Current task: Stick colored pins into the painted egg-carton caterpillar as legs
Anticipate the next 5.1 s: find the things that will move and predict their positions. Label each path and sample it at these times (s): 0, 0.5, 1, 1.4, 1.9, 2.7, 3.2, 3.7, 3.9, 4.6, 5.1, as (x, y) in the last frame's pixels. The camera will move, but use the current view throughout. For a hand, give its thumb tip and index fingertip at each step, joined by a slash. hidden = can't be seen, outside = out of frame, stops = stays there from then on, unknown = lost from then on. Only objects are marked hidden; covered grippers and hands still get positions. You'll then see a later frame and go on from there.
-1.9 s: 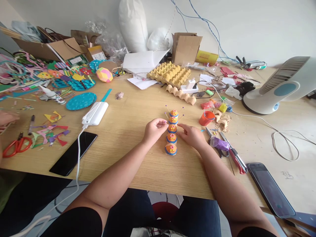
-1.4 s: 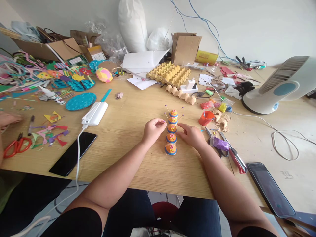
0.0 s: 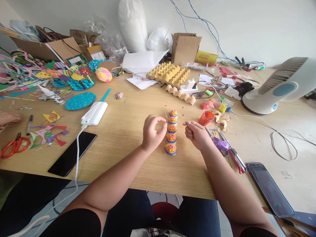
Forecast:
thin toothpick-like pin: (184, 125) (176, 129) (176, 128) (175, 131) (175, 131) (179, 132) (170, 132) (168, 127) (176, 132) stops
left hand: (165, 124)/(164, 122) (179, 138)/(179, 134) (178, 136)/(178, 137) (175, 132)/(173, 132) (174, 131)/(174, 132) (178, 138)/(179, 135) (167, 133)/(169, 132) (165, 128)/(167, 126) (175, 134)/(175, 129) (174, 134)/(177, 132) (174, 135)/(175, 134)
right hand: (186, 121)/(184, 125) (186, 122)/(181, 127) (187, 124)/(178, 125) (175, 132)/(176, 129) (183, 126)/(182, 131) (184, 129)/(183, 132) (186, 123)/(185, 130) (186, 126)/(187, 130) (180, 132)/(181, 134) (178, 133)/(176, 136) (178, 133)/(178, 136)

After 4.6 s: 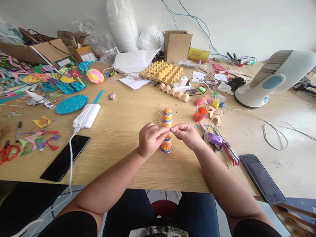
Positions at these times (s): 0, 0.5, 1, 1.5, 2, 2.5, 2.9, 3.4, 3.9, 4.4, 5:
thin toothpick-like pin: (169, 130) (170, 130) (166, 126) (168, 127) (169, 128) (164, 124) (165, 124) (161, 126) (168, 128) stops
left hand: (168, 131)/(170, 129) (168, 132)/(169, 131) (165, 127)/(165, 127) (165, 128)/(167, 126) (168, 132)/(172, 126) (161, 127)/(164, 125) (163, 128)/(167, 125) (164, 126)/(163, 126) (167, 130)/(164, 130) (168, 130)/(166, 130) (169, 131)/(167, 131)
right hand: (171, 129)/(170, 133) (171, 130)/(171, 133) (179, 119)/(183, 128) (174, 128)/(171, 127) (171, 128)/(172, 131) (177, 122)/(178, 126) (175, 126)/(179, 128) (179, 121)/(181, 129) (175, 125)/(176, 128) stops

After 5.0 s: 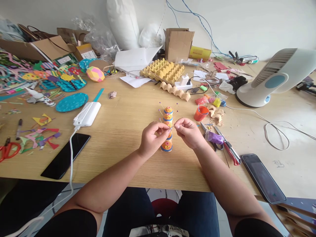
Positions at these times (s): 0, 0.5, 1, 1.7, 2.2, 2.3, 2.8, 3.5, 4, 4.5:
thin toothpick-like pin: (170, 128) (167, 126) (159, 120) (172, 128) stops
left hand: (170, 130)/(168, 129) (166, 127)/(166, 126) (162, 122)/(163, 119) (174, 132)/(178, 131) (173, 131)/(177, 129) (172, 130)/(177, 129) (174, 131)/(178, 130) (172, 131)/(176, 130) (172, 131)/(176, 129) (173, 132)/(176, 132)
right hand: (175, 125)/(178, 127) (173, 126)/(175, 128) (176, 123)/(175, 125) (178, 121)/(175, 126) (177, 121)/(175, 127) (176, 122)/(174, 128) (174, 124)/(175, 129) (175, 126)/(175, 125) (179, 121)/(174, 125) (177, 123)/(177, 127)

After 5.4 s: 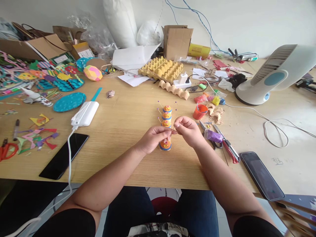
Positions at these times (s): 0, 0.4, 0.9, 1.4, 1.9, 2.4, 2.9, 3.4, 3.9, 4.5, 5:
thin toothpick-like pin: (172, 129) (172, 127) (172, 127) (172, 127) (172, 127) (172, 128) (171, 128) (167, 128) (161, 117) (160, 117) (166, 123)
left hand: (170, 131)/(171, 137) (171, 130)/(170, 137) (170, 131)/(172, 135) (170, 131)/(171, 135) (170, 130)/(170, 135) (170, 131)/(171, 136) (169, 131)/(173, 133) (168, 127)/(171, 130) (160, 123)/(163, 120) (157, 120)/(160, 119) (164, 126)/(166, 124)
right hand: (174, 124)/(176, 127) (174, 123)/(176, 127) (175, 123)/(175, 127) (177, 122)/(175, 126) (177, 122)/(174, 126) (176, 122)/(175, 125) (174, 125)/(174, 127) (187, 111)/(188, 117) (176, 120)/(181, 123) stops

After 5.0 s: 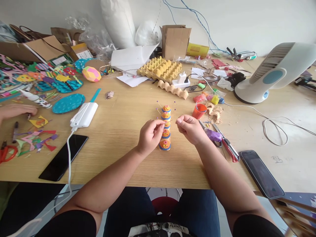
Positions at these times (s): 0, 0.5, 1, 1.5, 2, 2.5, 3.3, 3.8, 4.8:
thin toothpick-like pin: (165, 123) (171, 123) (172, 124) (172, 124) (170, 125) (171, 124) stops
right hand: (177, 119)/(179, 124) (177, 116)/(176, 125) (177, 117)/(178, 128) (174, 118)/(175, 128) (175, 118)/(174, 127) (172, 122)/(175, 128) (173, 120)/(173, 124) stops

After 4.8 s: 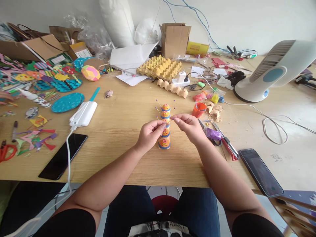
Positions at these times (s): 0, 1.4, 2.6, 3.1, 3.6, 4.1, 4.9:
left hand: (166, 124)/(168, 125) (156, 125)/(157, 116) (159, 126)/(159, 117) stops

